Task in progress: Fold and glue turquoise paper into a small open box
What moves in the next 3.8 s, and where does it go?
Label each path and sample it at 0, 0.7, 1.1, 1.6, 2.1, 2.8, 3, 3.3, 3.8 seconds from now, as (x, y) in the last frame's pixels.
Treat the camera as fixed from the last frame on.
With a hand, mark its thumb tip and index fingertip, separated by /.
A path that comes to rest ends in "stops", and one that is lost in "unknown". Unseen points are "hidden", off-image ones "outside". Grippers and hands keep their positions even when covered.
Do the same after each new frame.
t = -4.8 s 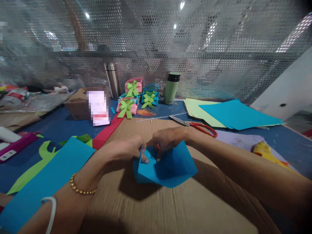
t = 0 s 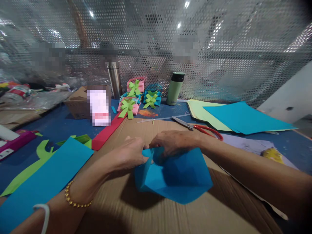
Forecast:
folded turquoise paper box: (173, 174) (172, 185) (174, 184) (176, 185) (177, 183) (174, 180) (172, 182) (174, 182) (170, 173)
left hand: (151, 162)/(145, 165) (149, 162)/(149, 160) (149, 161)/(145, 163) (146, 164)/(145, 161) (146, 165)/(144, 163) (145, 161)/(141, 159) (139, 150)/(139, 151) (137, 172)/(145, 171) (128, 175)/(125, 182)
right hand: (159, 162)/(154, 155) (162, 162)/(157, 158) (161, 162)/(156, 158) (162, 161)/(155, 160) (160, 159)/(151, 159) (161, 161)/(150, 163) (162, 162)/(153, 164) (163, 162)/(153, 165) (163, 162)/(156, 165)

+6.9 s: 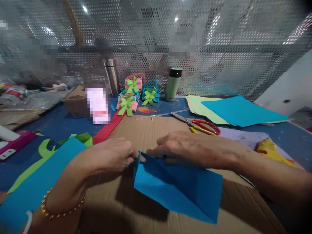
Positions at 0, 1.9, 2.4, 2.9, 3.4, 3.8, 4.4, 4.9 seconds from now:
folded turquoise paper box: (178, 187) (178, 194) (175, 190) (173, 193) (161, 181) (174, 174) (179, 175) (183, 192)
right hand: (164, 161)/(160, 165) (158, 169)/(164, 165) (158, 164)/(156, 159) (159, 169)/(158, 164) (174, 167)/(166, 165) unknown

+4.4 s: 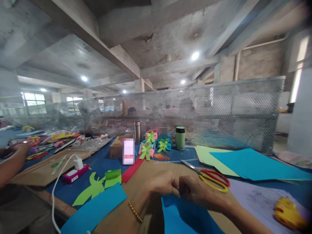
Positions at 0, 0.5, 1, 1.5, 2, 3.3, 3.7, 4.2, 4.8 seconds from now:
folded turquoise paper box: (188, 218) (190, 233) (194, 222) (176, 220) (173, 219) (183, 226) (183, 228) (185, 229) outside
left hand: (179, 200)/(174, 197) (178, 198)/(173, 197) (177, 192)/(168, 189) (174, 185)/(171, 190) (175, 187)/(172, 189) (174, 189)/(174, 192) (175, 191)/(176, 195) (175, 192)/(177, 196) (176, 194)/(175, 198)
right hand: (183, 194)/(183, 193) (184, 190)/(185, 193) (187, 181)/(189, 189) (186, 196)/(179, 180) (191, 192)/(192, 201) (195, 202)/(182, 196) (195, 198)/(184, 195) (195, 200)/(191, 201) (182, 195)/(185, 200)

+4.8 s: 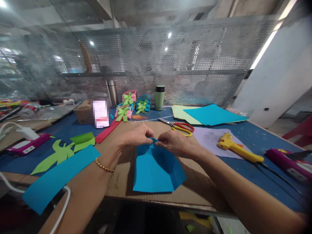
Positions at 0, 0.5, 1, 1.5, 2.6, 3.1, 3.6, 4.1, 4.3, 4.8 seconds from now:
folded turquoise paper box: (157, 168) (158, 171) (163, 172) (160, 170) (169, 166) (171, 178) (167, 163) (163, 150) (161, 143) (167, 155)
left hand: (152, 142)/(151, 146) (154, 146)/(152, 149) (154, 146)/(149, 148) (156, 147)/(151, 149) (156, 151)/(147, 146) (156, 152)/(147, 148) (156, 124)/(155, 126) (163, 139)/(156, 112) (155, 134)/(153, 114) (156, 136)/(160, 121)
right hand: (157, 143)/(159, 146) (164, 144)/(163, 146) (163, 146)/(165, 144) (168, 142)/(164, 146) (172, 147)/(172, 151) (164, 149)/(164, 154) (169, 138)/(170, 143) (170, 131)/(171, 136) (171, 128)/(174, 134) (168, 133)/(171, 139)

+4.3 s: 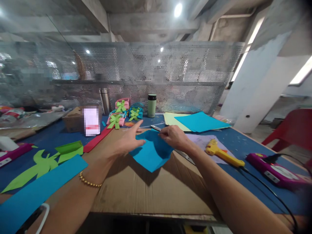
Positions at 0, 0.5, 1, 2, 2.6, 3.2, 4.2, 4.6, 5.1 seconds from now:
folded turquoise paper box: (151, 150) (156, 162) (151, 170) (150, 168) (151, 169) (155, 173) (151, 180) (158, 176) (162, 174)
left hand: (146, 141)/(144, 121) (145, 144)/(150, 129) (140, 149)/(143, 153) (140, 151)/(138, 154) (139, 151)/(135, 154) (144, 153)/(137, 155) (136, 153)/(138, 156) (136, 152)/(138, 155) (139, 152)/(140, 154)
right hand: (161, 135)/(164, 141) (158, 140)/(161, 146) (153, 145)/(157, 151) (144, 147)/(158, 151) (142, 148)/(151, 153) (143, 149)/(154, 154) (150, 153)/(166, 155) (150, 151)/(156, 155) (150, 150)/(158, 155)

